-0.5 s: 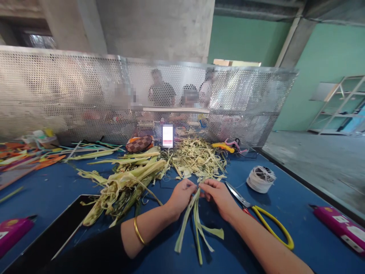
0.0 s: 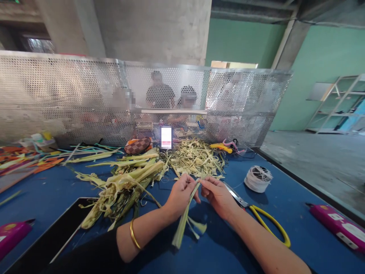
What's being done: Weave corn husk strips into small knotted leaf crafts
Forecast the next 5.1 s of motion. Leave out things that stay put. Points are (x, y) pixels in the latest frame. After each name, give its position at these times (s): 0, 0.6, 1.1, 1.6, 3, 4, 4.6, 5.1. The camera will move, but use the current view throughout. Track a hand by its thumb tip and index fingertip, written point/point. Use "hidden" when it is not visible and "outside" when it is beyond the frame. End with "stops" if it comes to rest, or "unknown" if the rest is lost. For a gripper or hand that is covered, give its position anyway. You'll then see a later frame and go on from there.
small bundle of corn husk strips: (187, 209) (197, 183) (193, 211) (189, 213) (188, 237) (189, 223) stops
left hand: (198, 182)/(195, 187) (191, 188)/(192, 190) (195, 191)/(194, 195) (197, 184)/(193, 188) (203, 205)/(200, 212) (198, 202)/(198, 200) (200, 199)/(198, 196) (199, 195)/(197, 193)
right hand: (201, 181)/(205, 188) (201, 185)/(203, 192) (199, 187)/(203, 195) (199, 192)/(206, 199) (195, 189)/(199, 196) (200, 204)/(203, 207) (203, 199)/(203, 201) (196, 195)/(196, 190)

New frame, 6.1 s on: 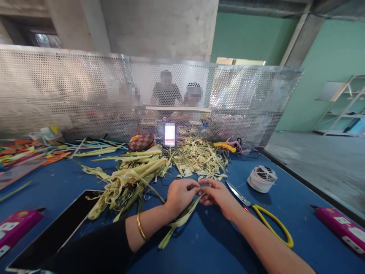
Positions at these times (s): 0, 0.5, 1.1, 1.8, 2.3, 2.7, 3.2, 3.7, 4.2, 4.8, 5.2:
small bundle of corn husk strips: (188, 213) (188, 213) (187, 215) (188, 214) (188, 215) (188, 215) (192, 216) (192, 209) (191, 212) (194, 209) (192, 212)
left hand: (197, 189)/(201, 191) (197, 187)/(200, 190) (199, 187)/(200, 190) (200, 187)/(202, 190) (199, 186)/(201, 189) (200, 186)/(201, 190) (200, 187)/(200, 191) (198, 191)/(198, 194) (196, 191)/(196, 195) (199, 184)/(196, 187) (201, 182)/(197, 185)
right hand: (199, 188)/(199, 185) (198, 189)/(201, 191) (199, 190)/(200, 191) (200, 191)/(202, 191) (200, 190)/(201, 190) (201, 191)/(202, 191) (205, 186)/(205, 188) (212, 178)/(212, 180) (209, 183)/(209, 185) stops

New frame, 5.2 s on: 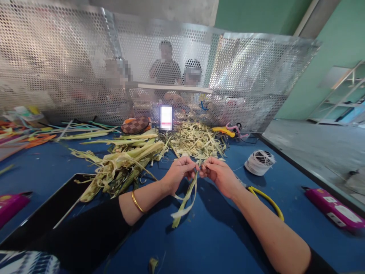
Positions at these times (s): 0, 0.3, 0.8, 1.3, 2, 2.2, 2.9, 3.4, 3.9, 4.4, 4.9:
small bundle of corn husk strips: (189, 194) (189, 193) (188, 196) (188, 200) (189, 201) (188, 201) (188, 199) stops
left hand: (198, 165)/(194, 169) (196, 166)/(193, 170) (200, 171)/(198, 171) (203, 179)/(201, 179) (203, 177)/(200, 178) (201, 173)/(198, 176) (201, 170)/(197, 173) (200, 170)/(197, 172) (199, 172)/(196, 171) (198, 170)/(196, 169) (202, 173)/(198, 171)
right hand: (205, 164)/(207, 168) (202, 166)/(206, 170) (201, 168)/(200, 171) (200, 169)/(198, 172) (200, 170)/(203, 172) (201, 166)/(202, 169) (203, 164)/(199, 163) (200, 170)/(203, 176) (198, 175)/(201, 180) (199, 175)/(202, 178) (200, 169)/(201, 162)

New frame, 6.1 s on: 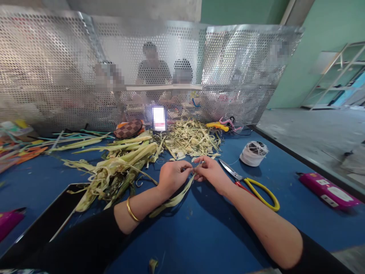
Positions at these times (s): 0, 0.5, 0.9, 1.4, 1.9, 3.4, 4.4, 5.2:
small bundle of corn husk strips: (181, 195) (181, 196) (184, 195) (184, 191) (181, 196) (179, 196) (192, 189) (174, 188)
left hand: (189, 169)/(192, 170) (191, 168)/(192, 172) (190, 167)/(190, 171) (192, 167)/(189, 171) (196, 171)/(193, 174) (191, 166)/(189, 170) (200, 168)/(198, 169) (192, 156)/(183, 162)
right hand: (192, 171)/(194, 165) (193, 172)/(194, 172) (198, 164)/(198, 166) (201, 160)/(201, 162) (199, 166)/(197, 169) (193, 166)/(197, 170) (195, 159)/(196, 170) (190, 176)/(188, 180)

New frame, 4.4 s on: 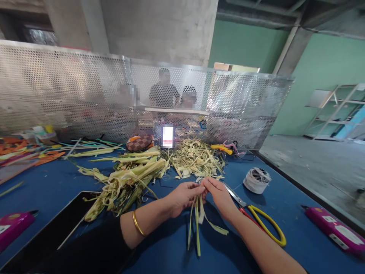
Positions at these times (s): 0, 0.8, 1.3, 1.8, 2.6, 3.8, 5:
small bundle of corn husk strips: (198, 209) (181, 206) (179, 205) (177, 197) (170, 183) (170, 189) (171, 211)
scissors with red and yellow handles: (253, 214) (253, 214) (244, 211) (254, 213) (197, 194) (206, 183) (231, 192)
left hand: (207, 189)/(204, 189) (201, 176)/(191, 180) (197, 173)/(192, 176) (193, 167)/(190, 170) (176, 161)/(178, 162) (183, 163)/(180, 167) (187, 182)/(192, 188)
right hand: (202, 179)/(203, 190) (198, 195)/(195, 199) (257, 221)/(251, 212) (252, 218)/(241, 198) (200, 174)/(182, 188) (200, 172)/(195, 179) (196, 180)/(193, 179)

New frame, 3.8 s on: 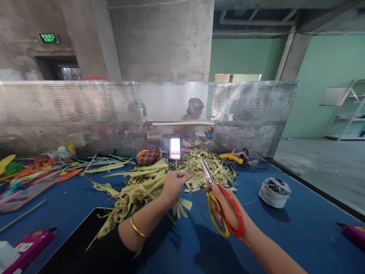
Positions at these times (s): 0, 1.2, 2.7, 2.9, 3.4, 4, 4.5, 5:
small bundle of corn husk strips: (180, 203) (182, 229) (212, 218) (214, 224) (215, 230) (215, 231) (214, 229) (213, 228)
scissors with red and yellow handles: (217, 197) (247, 207) stops
left hand: (192, 175)/(190, 179) (197, 196)/(203, 202) (210, 228)/(213, 239) (207, 230)/(209, 237) (210, 238)/(212, 242) (212, 239)/(207, 242) (209, 235)/(208, 239) (209, 237)/(206, 240)
right hand: (210, 185)/(205, 192) (207, 193)/(203, 192) (212, 186)/(210, 195) (210, 188)/(209, 198) (208, 192)/(208, 203) (209, 191)/(207, 203) (209, 191)/(208, 201) (210, 190)/(208, 200)

